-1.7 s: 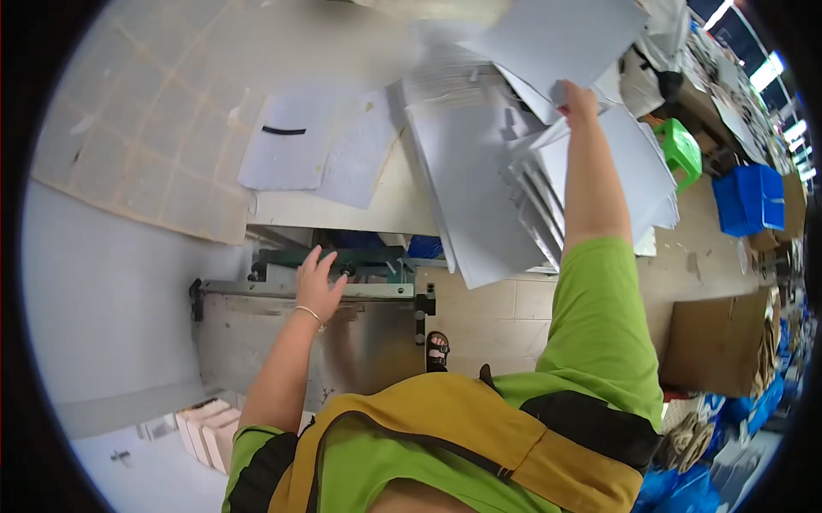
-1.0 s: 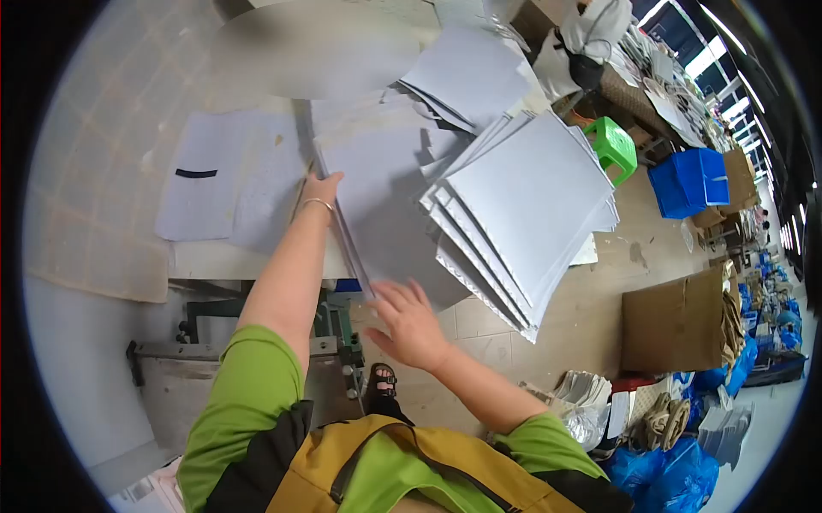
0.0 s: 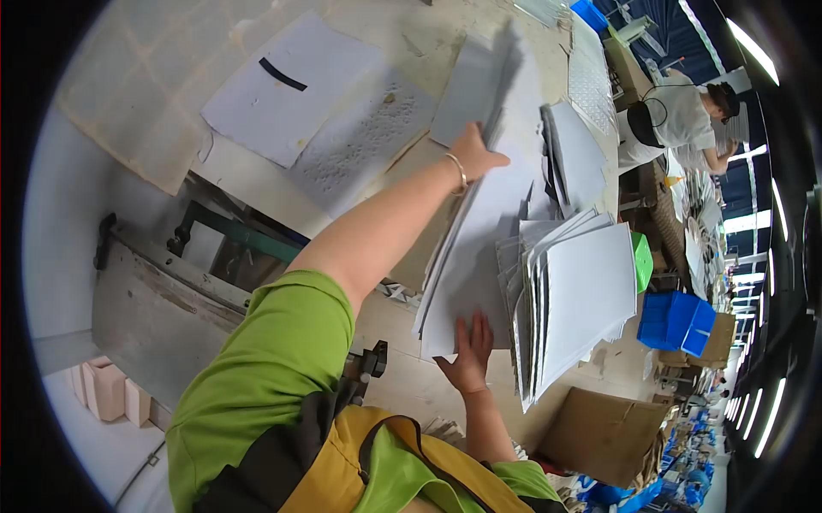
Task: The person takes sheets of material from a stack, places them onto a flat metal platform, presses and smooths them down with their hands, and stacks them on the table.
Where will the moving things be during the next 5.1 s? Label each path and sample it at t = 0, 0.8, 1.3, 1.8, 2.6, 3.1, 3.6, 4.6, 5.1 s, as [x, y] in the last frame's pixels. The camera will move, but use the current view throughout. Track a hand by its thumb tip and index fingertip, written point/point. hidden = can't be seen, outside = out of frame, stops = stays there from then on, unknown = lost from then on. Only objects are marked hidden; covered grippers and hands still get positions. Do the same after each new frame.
large stack of white sheets: [488, 218] [453, 221] [460, 224] [399, 187] [323, 172] [332, 236] [332, 236] [332, 236] [405, 239]
thin stack of white sheets: [462, 90] [462, 90] [462, 90] [462, 90] [462, 90] [462, 90] [465, 86] [304, 132] [359, 143]
left hand: [508, 156]/[480, 135] [460, 124]/[448, 133] [470, 100]/[460, 114] [417, 58]/[415, 67] [277, 58]/[278, 66] [347, 180]/[348, 140] [351, 179]/[350, 139] [263, 203]/[248, 191] [307, 187]/[304, 172]
right hand: [437, 356]/[459, 319] [447, 341]/[454, 313] [455, 331]/[463, 310] [387, 336]/[385, 308] [301, 286]/[289, 265] [519, 151]/[527, 164] [506, 119]/[508, 122] [378, 181]/[380, 177] [449, 188]/[455, 167]

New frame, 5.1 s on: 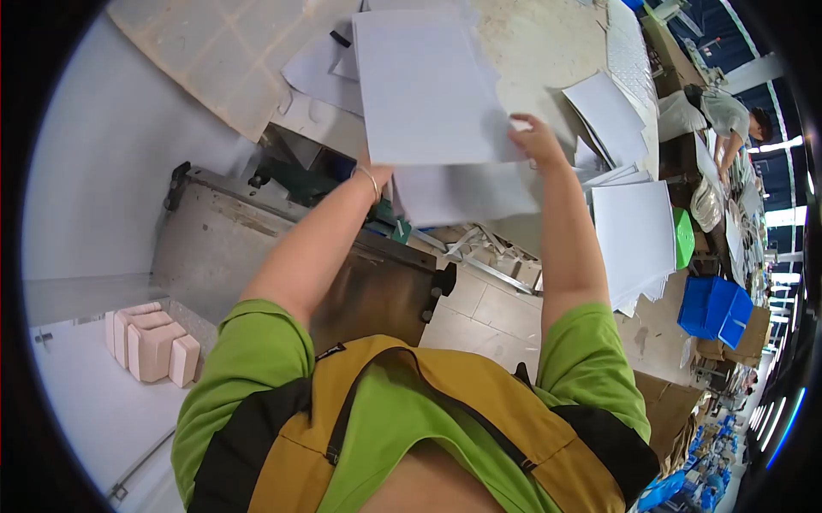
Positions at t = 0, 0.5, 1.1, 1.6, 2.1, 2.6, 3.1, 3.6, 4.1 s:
large stack of white sheets: [462, 192] [426, 217] stops
thin stack of white sheets: [430, 90] [429, 97] [424, 100] [392, 98] stops
white sheet: hidden [417, 89] [547, 66] [364, 251] [276, 337] [264, 326] stops
left hand: [381, 131]/[376, 122] [390, 154]/[370, 128] [386, 172]/[375, 138] [286, 180]/[291, 162] [252, 303]/[253, 267] [256, 281]/[261, 239] unknown
right hand: [504, 133]/[509, 118] [422, 172]/[423, 157] [604, 101]/[588, 114] [370, 364]/[348, 351] [289, 303]/[310, 277] [281, 282]/[305, 256] [280, 271]/[308, 246] unknown

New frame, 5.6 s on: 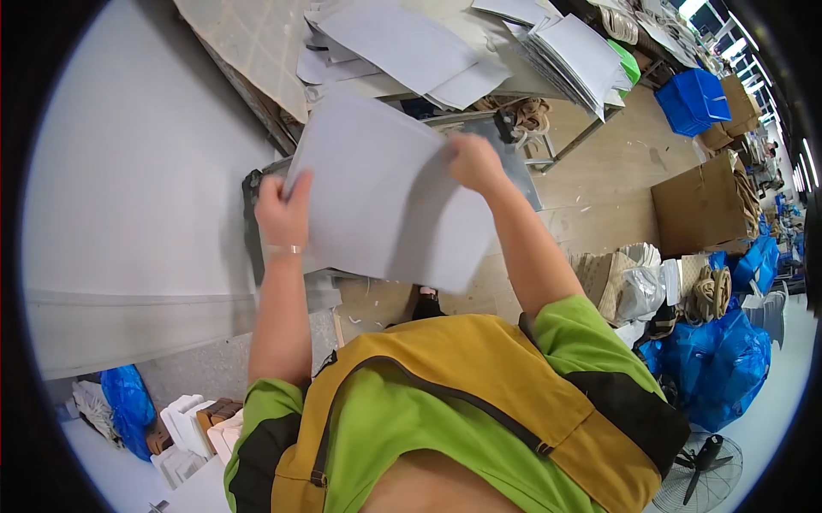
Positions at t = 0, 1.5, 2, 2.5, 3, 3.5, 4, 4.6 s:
white sheet: [385, 192] [401, 229] [404, 230] [402, 248] [395, 258] [398, 233] [570, 54] [578, 50]
left hand: [308, 173]/[287, 197] [377, 181]/[355, 155] [378, 182]/[355, 156] [377, 200]/[354, 169] [373, 216]/[358, 180] [334, 200]/[322, 196] [569, 35]/outside outside/[510, 18]

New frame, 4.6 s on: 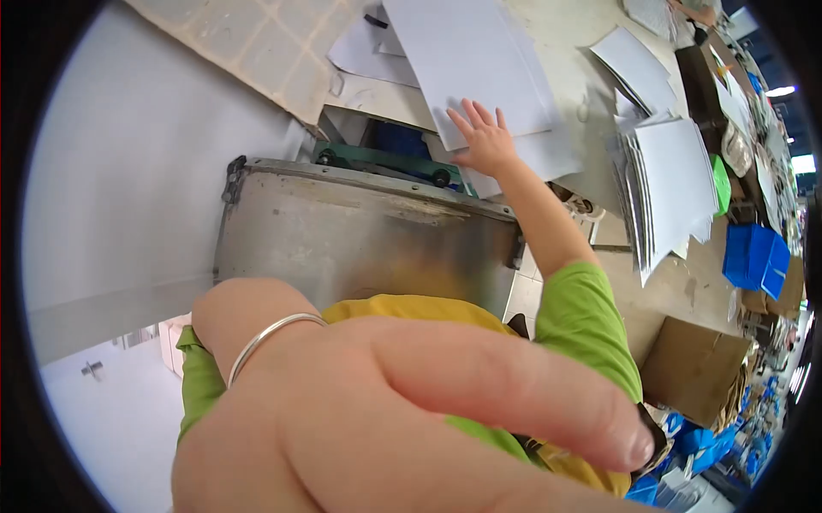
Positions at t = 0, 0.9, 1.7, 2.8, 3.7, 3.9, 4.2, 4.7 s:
white sheet: [462, 67] [553, 30] [334, 328] [336, 304] [324, 326] [321, 317] [321, 316] [325, 312]
left hand: [321, 490]/[304, 490] [193, 389]/[183, 393] [360, 274]/[366, 231] unknown
right hand: [459, 144]/[458, 110] [626, 80]/[610, 69] [375, 268]/[395, 240] [381, 238]/[410, 210] [362, 267]/[393, 239] [359, 266]/[392, 237] [356, 267]/[389, 239] [357, 260]/[382, 221]

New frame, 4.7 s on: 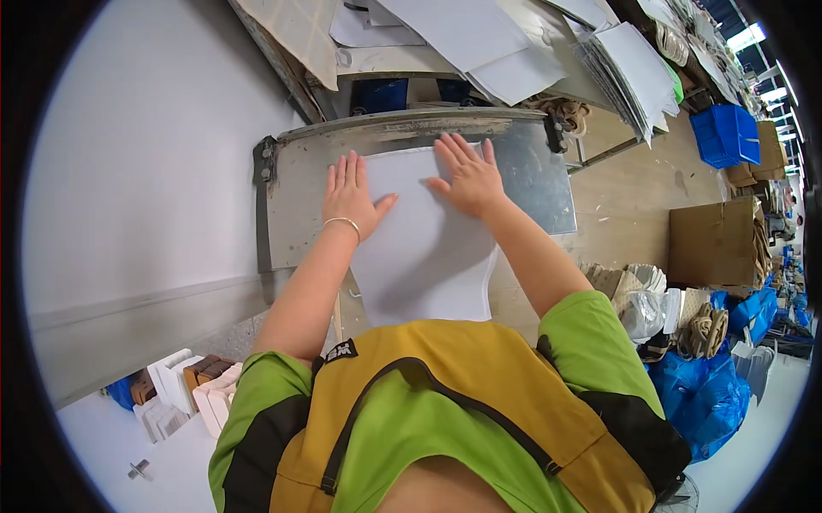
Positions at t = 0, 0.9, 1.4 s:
white sheet: [421, 233] [425, 232] [430, 218]
left hand: [391, 195]/[357, 157] [358, 175]/[340, 181] [348, 171]/[345, 152]
right hand: [428, 182]/[439, 141] [479, 198]/[487, 181] [352, 266]/[354, 266]

